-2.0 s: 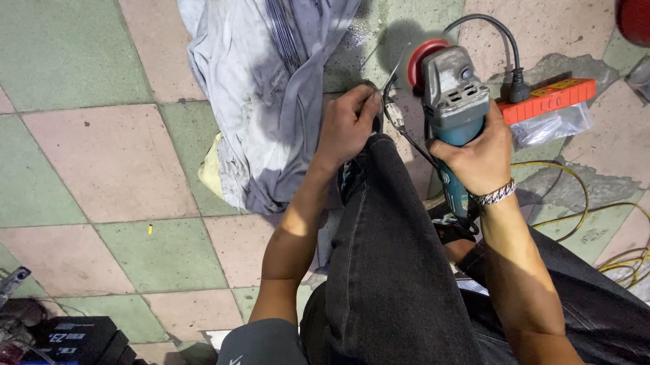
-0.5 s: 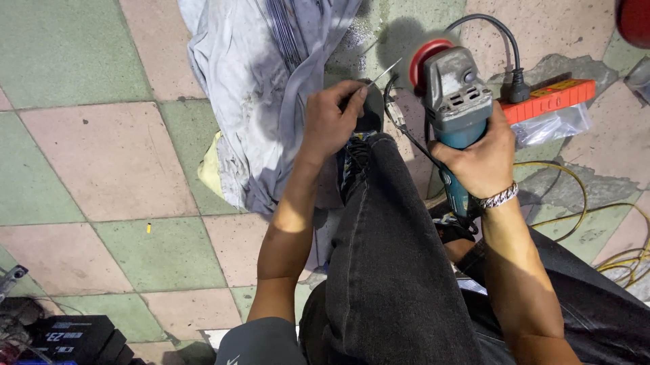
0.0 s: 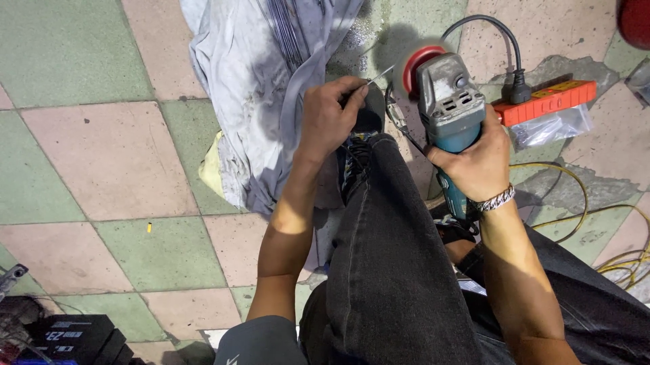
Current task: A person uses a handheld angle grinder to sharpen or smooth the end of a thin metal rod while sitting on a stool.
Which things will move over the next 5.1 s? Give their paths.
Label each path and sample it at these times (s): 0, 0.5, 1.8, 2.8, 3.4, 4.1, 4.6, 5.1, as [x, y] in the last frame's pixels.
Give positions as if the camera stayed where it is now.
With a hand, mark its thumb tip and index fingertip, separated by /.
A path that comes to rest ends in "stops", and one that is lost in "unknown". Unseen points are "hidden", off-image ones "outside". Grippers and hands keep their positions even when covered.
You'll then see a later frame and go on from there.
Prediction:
teal angle grinder with red wheel: [450, 114] [448, 113] [485, 107] [485, 107] [484, 109] [470, 112] stops
thin metal rod with bent tip: [365, 85] [360, 87] [389, 44] [395, 54] hidden hidden hidden hidden
left hand: [365, 85]/[368, 85] [361, 87]/[364, 83] [379, 51]/[396, 37] [384, 58]/[408, 45] outside/[311, 6] [291, 23]/[276, 10] [290, 26]/[280, 30] [337, 59]/[336, 37]
right hand: [429, 147]/[459, 115] [429, 149]/[455, 116] [454, 139]/[483, 105] [457, 142]/[483, 110] [456, 144]/[483, 111] [446, 147]/[471, 112] [447, 147]/[470, 111] [442, 146]/[461, 116]

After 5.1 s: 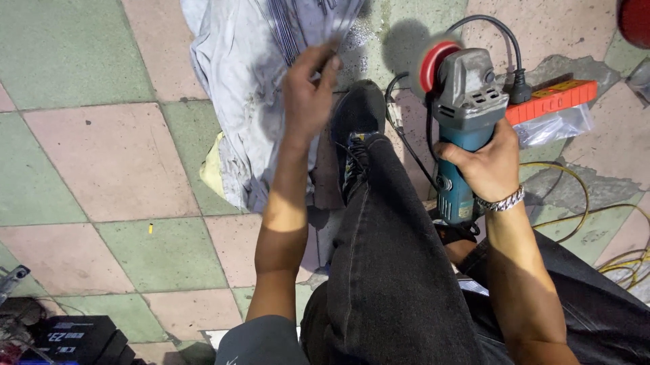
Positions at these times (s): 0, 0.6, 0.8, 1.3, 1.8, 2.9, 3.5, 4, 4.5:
teal angle grinder with red wheel: [466, 114] [456, 116] [453, 118] [450, 119] [452, 119] [458, 116] [448, 122] [451, 119] [466, 112]
thin metal rod with bent tip: [336, 39] [369, 84] [372, 81] [365, 85] [363, 88] [364, 93] [359, 91] [362, 96] [357, 88]
left hand: [337, 61]/[335, 38] [365, 88]/[369, 83] [366, 82]/[370, 80] [363, 82]/[368, 81] [358, 88]/[360, 86] [357, 93]/[359, 93] [358, 88]/[362, 90] [360, 97]/[363, 96] [353, 92]/[354, 88]
right hand: [441, 147]/[460, 117] [434, 147]/[468, 116] [432, 147]/[464, 116] [428, 150]/[463, 116] [429, 151]/[464, 117] [436, 150]/[467, 116] [431, 156]/[463, 122] [430, 151]/[464, 120] [437, 144]/[472, 114]

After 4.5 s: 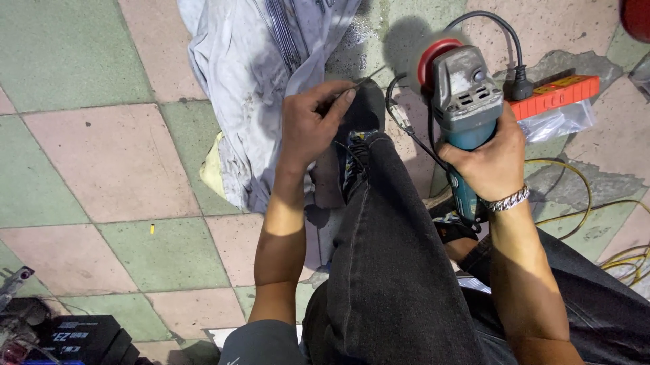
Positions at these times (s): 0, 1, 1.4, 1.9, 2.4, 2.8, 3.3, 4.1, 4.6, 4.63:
teal angle grinder with red wheel: [467, 109] [456, 115] [458, 114] [461, 112] [454, 115] stops
right hand: [438, 141]/[473, 111] [433, 151]/[462, 115] [433, 150]/[462, 115] [435, 150]/[464, 117] [432, 152]/[458, 119] [432, 156]/[452, 123] [430, 155]/[456, 121] [433, 152]/[461, 119] stops

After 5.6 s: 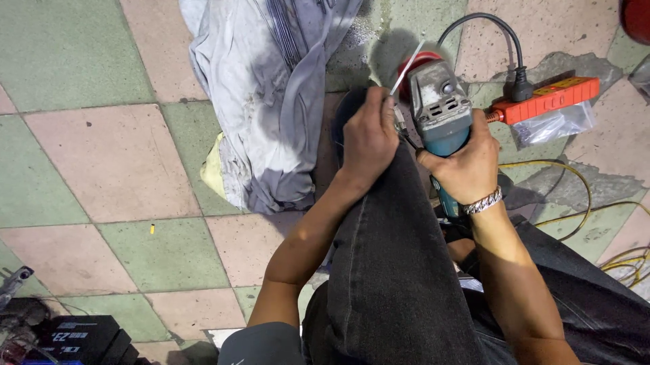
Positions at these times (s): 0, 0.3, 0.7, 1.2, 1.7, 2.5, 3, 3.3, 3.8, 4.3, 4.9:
teal angle grinder with red wheel: [441, 118] [440, 117] [435, 119] [435, 118] [446, 114] [561, 115] [613, 78] [510, 143] [524, 126] [504, 135] [490, 138]
thin metal rod with bent tip: hidden hidden hidden hidden hidden hidden hidden [394, 70] [428, 105] [432, 109] [429, 111]
left hand: [389, 102]/[390, 96] [391, 105]/[388, 98] [383, 103]/[373, 85] [366, 99]/[362, 89] outside [307, 77]/[302, 65] [369, 60]/[364, 63] [397, 76]/[398, 68] [418, 109]/[430, 92] [432, 108]/[429, 108] [426, 110]/[426, 113]
right hand: [424, 152]/[454, 123] [426, 152]/[453, 121] [422, 156]/[452, 118] [422, 154]/[454, 116] [429, 149]/[462, 120] [541, 159]/[566, 96] [578, 115]/[612, 84] [485, 165]/[505, 137] [493, 160]/[535, 131] [492, 172]/[530, 135] [482, 174]/[520, 132]

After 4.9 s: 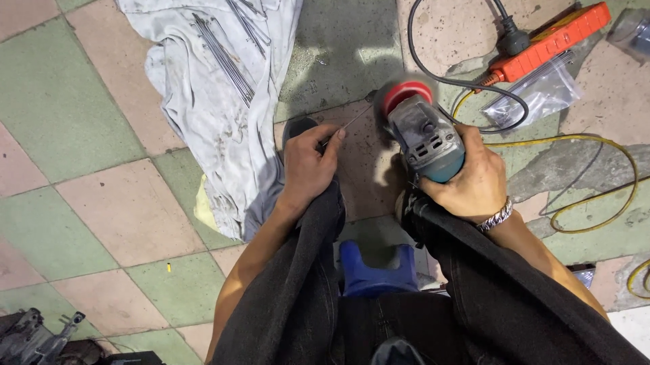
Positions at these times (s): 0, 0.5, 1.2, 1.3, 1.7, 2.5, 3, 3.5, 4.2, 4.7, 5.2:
teal angle grinder with red wheel: [425, 140] [419, 142] [409, 150] [407, 151] [422, 141] [419, 142] [419, 142] [417, 145] [416, 143] [414, 145] [421, 140]
thin metal rod with bent tip: [345, 127] [344, 129] [344, 129] [343, 128] [339, 126] [341, 133] [345, 133] [336, 128] [336, 130] [338, 132] [332, 121]
left hand: [340, 127]/[344, 129] [340, 130]/[343, 134] [338, 130]/[345, 134] [338, 129]/[345, 133] [329, 128]/[338, 133] [338, 135]/[340, 135] [340, 138]/[338, 133] [333, 131]/[332, 127] [333, 132]/[334, 131] [333, 137]/[333, 134] [326, 135]/[325, 131]
right hand: [425, 178]/[452, 128] [422, 180]/[447, 133] [412, 188]/[436, 138] [412, 190]/[433, 140] [423, 181]/[449, 135] [422, 181]/[447, 135] [421, 180]/[446, 136] [420, 184]/[445, 138] [419, 184]/[444, 138] [417, 186]/[441, 140] [423, 181]/[449, 137]

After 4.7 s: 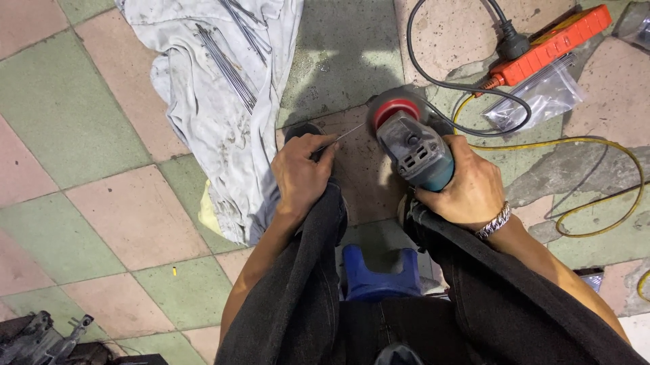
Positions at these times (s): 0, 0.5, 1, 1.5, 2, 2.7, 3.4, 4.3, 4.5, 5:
teal angle grinder with red wheel: [415, 151] [422, 145] [429, 140] [417, 148] [415, 153] [426, 146] [417, 147] stops
thin metal rod with bent tip: [339, 139] [333, 129] [326, 117] [335, 129] [340, 130] [329, 127] [336, 137] stops
left hand: [334, 143]/[334, 141] [327, 142]/[326, 137] [325, 139]/[331, 127] [328, 131]/[333, 125] [330, 131]/[335, 124] [323, 135]/[326, 128] [331, 142]/[333, 138] stops
right hand: [419, 191]/[442, 145] [425, 186]/[450, 142] [426, 182]/[455, 137] [420, 189]/[440, 143] [414, 192]/[430, 142] [422, 189]/[443, 147] [420, 186]/[442, 142] stops

